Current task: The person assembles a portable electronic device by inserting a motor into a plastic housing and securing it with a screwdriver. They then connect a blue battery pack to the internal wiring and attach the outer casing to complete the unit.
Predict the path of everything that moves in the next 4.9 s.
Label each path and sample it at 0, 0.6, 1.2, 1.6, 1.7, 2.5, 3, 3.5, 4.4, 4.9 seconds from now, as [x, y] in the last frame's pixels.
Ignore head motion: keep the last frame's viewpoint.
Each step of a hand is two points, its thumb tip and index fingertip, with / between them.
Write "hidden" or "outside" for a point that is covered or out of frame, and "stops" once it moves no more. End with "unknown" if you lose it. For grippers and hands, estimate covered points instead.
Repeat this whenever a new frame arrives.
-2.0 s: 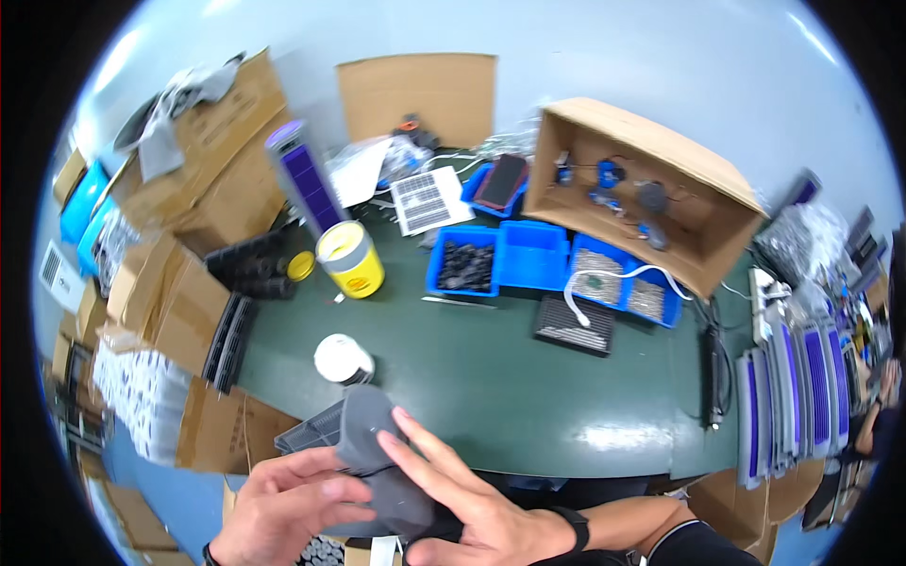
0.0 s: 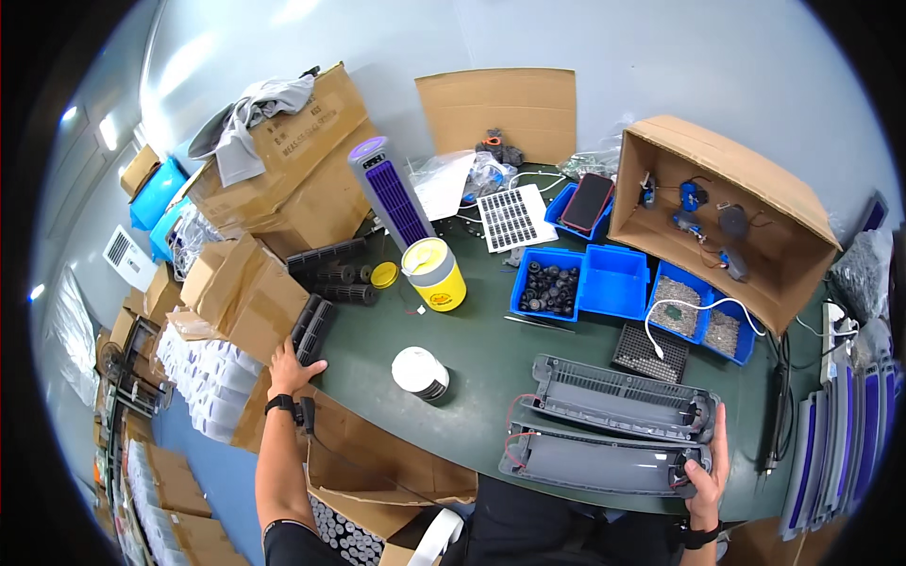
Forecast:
gray plastic fan housing: [623, 399] [618, 404] [633, 412] [642, 403] [647, 401] [660, 403] [659, 401] [657, 403] [653, 406] [658, 411]
gray plastic fan housing: [606, 463] [598, 466] [611, 464] [629, 465] [638, 457] [648, 457] [646, 456] [648, 458] [651, 463] [644, 469]
black cylindrical fan rotor: [306, 325] [320, 307] [629, 379] [619, 396] [619, 396] [619, 396] [619, 396] [619, 396] [619, 396] [614, 407]
black cylindrical fan rotor: [320, 331] [335, 317] [639, 398] [621, 466] [619, 454] [619, 451] [624, 453] [642, 455] [669, 461] [669, 461]
left hand: [323, 361]/[286, 331] [326, 369]/[315, 333] [570, 408]/[594, 364] [562, 492]/[553, 441] [568, 475]/[555, 436] [568, 467]/[557, 429] [570, 467]/[557, 430] [581, 467]/[573, 435] [584, 437]/[591, 415] [573, 413]/[580, 382]

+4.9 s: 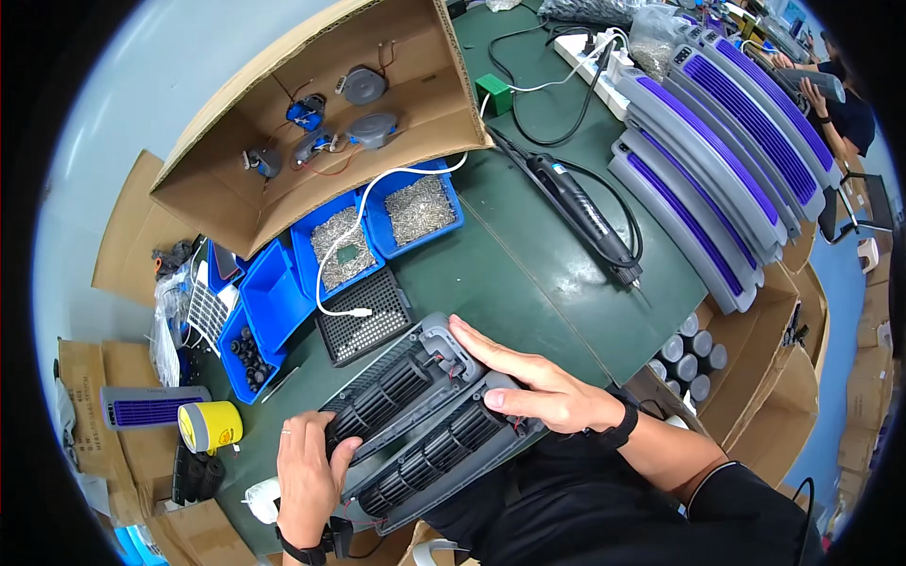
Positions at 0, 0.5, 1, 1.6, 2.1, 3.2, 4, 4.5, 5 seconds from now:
gray plastic fan housing: [394, 391] [393, 390] [397, 388] [402, 381] [394, 380] [411, 375] [422, 368] stops
gray plastic fan housing: [439, 456] [435, 457] [437, 455] [437, 454] [429, 449] [455, 439] [461, 436] [463, 437] [453, 429]
black cylindrical fan rotor: [377, 403] [370, 401] [377, 393] [389, 387] [390, 387] [404, 373] stops
left hand: [355, 441]/[328, 416] [354, 436]/[324, 413] [364, 426]/[334, 408] [372, 421]/[342, 402] [378, 430]/[348, 398] [360, 439]/[322, 429] [370, 439]/[345, 428] [365, 435]/[343, 422] [350, 435]/[298, 407]
right hand: [490, 401]/[458, 325] [487, 403]/[457, 326] [487, 407]/[458, 325] [489, 403]/[461, 323] [492, 413]/[469, 310] [549, 396]/[522, 288] [549, 401]/[513, 296] [548, 401]/[510, 295] [540, 392]/[517, 284]

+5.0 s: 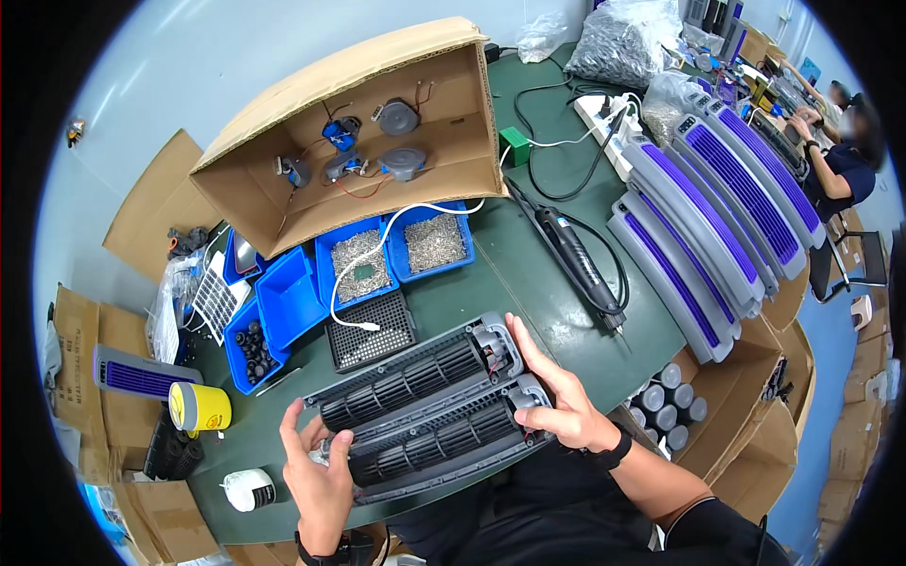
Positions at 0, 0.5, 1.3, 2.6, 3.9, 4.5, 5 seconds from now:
gray plastic fan housing: [439, 443] [441, 439] [445, 440] [448, 443] [453, 440] [463, 437] [463, 435]
small black bearing cap: hidden hidden hidden [304, 464] [368, 514] hidden hidden
left hand: [340, 438]/[296, 404] [257, 360]/[248, 337] [287, 351]/[279, 331] [291, 449]/[291, 440] [356, 508]/[363, 500] [450, 525]/[454, 514] outside/[454, 556]
right hand: [522, 418]/[512, 321] [536, 412]/[520, 318] [536, 409]/[523, 311] [537, 409]/[519, 315] [535, 402]/[520, 314] [539, 391]/[523, 310] [541, 391]/[527, 315]

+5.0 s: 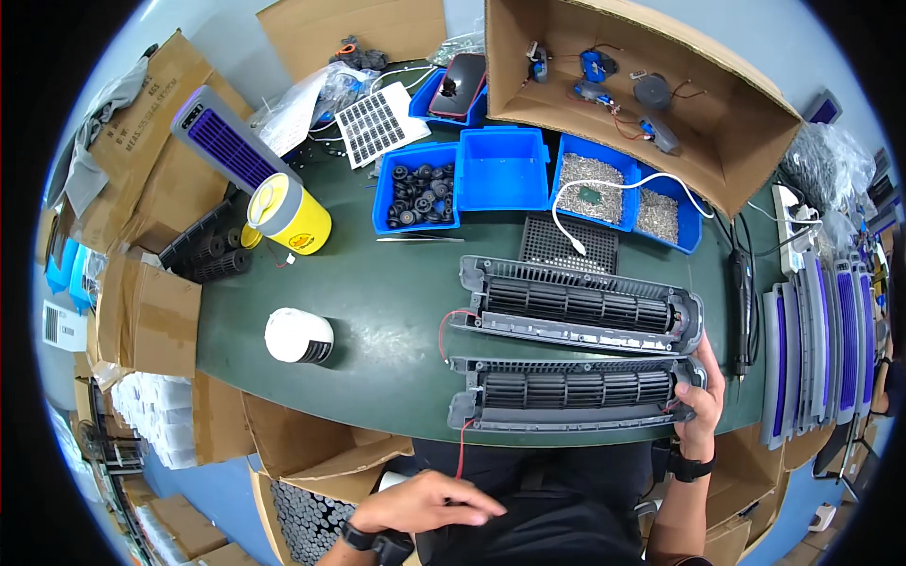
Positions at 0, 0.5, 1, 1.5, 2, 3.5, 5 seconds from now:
small black bearing cap: hidden [431, 404] [462, 373] [467, 374] [471, 376] stops
left hand: [483, 521]/[500, 509] [419, 398]/[411, 388] [454, 374]/[446, 368] [455, 372]/[449, 372] [457, 377]/[458, 367] [470, 383]/[465, 368] [458, 294]/[453, 276]

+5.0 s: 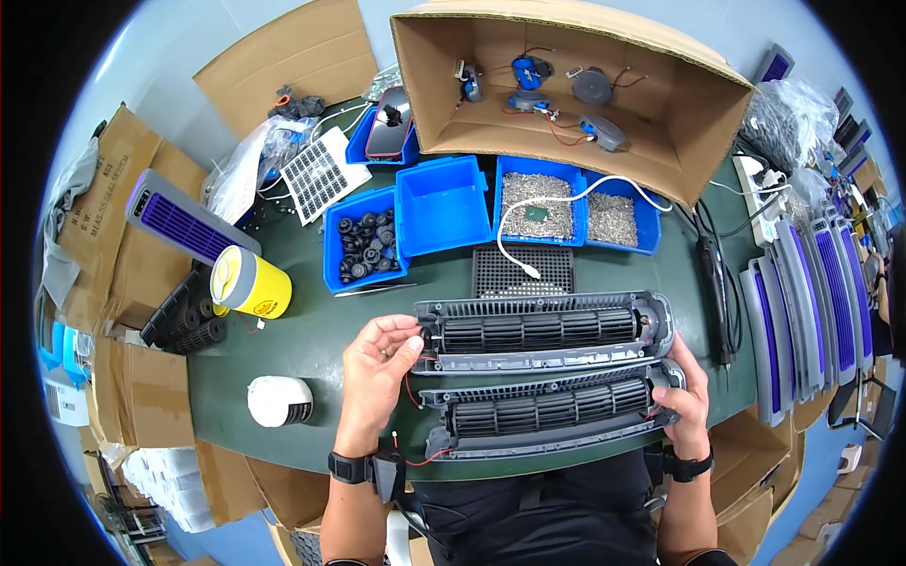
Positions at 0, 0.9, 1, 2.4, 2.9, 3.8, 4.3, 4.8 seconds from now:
gray plastic fan housing: [544, 334] [545, 332] [544, 331] [553, 330] [552, 320] [677, 186] stops
gray plastic fan housing: [553, 413] [562, 409] [561, 408] [544, 403] [556, 384] [591, 390] [591, 390] hidden
left hand: [420, 339]/[412, 321] [433, 343]/[430, 327] [432, 343]/[430, 327] [446, 373]/[421, 325] [526, 392]/[534, 361] [530, 380]/[532, 356] [520, 400]/[524, 376] [498, 415]/[512, 393]
right hand: [663, 399]/[656, 323] [666, 395]/[662, 323] [666, 394]/[661, 323] [643, 395]/[655, 317] [642, 386]/[651, 306] unknown

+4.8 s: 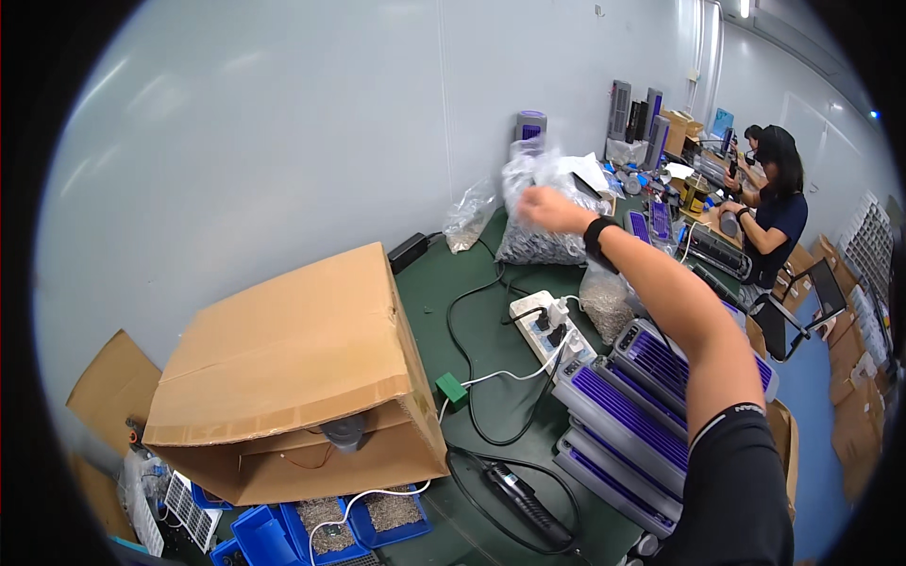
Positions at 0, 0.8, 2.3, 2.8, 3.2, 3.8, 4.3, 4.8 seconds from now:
clear plastic bag of gray parts: [546, 209] [569, 207] [575, 206] [562, 205] [562, 200] [559, 207] [537, 218] [537, 218]
handful of small gray plastic parts: hidden hidden hidden [551, 203] [556, 199] [564, 181] [547, 191] [255, 493]
right hand: [515, 213]/[515, 215] [545, 219]/[559, 201] [570, 205]/[571, 202] [557, 218]/[547, 191] [557, 217]/[552, 193] [552, 188]/[556, 176] [529, 180]/[531, 178] [246, 513]/[228, 467]

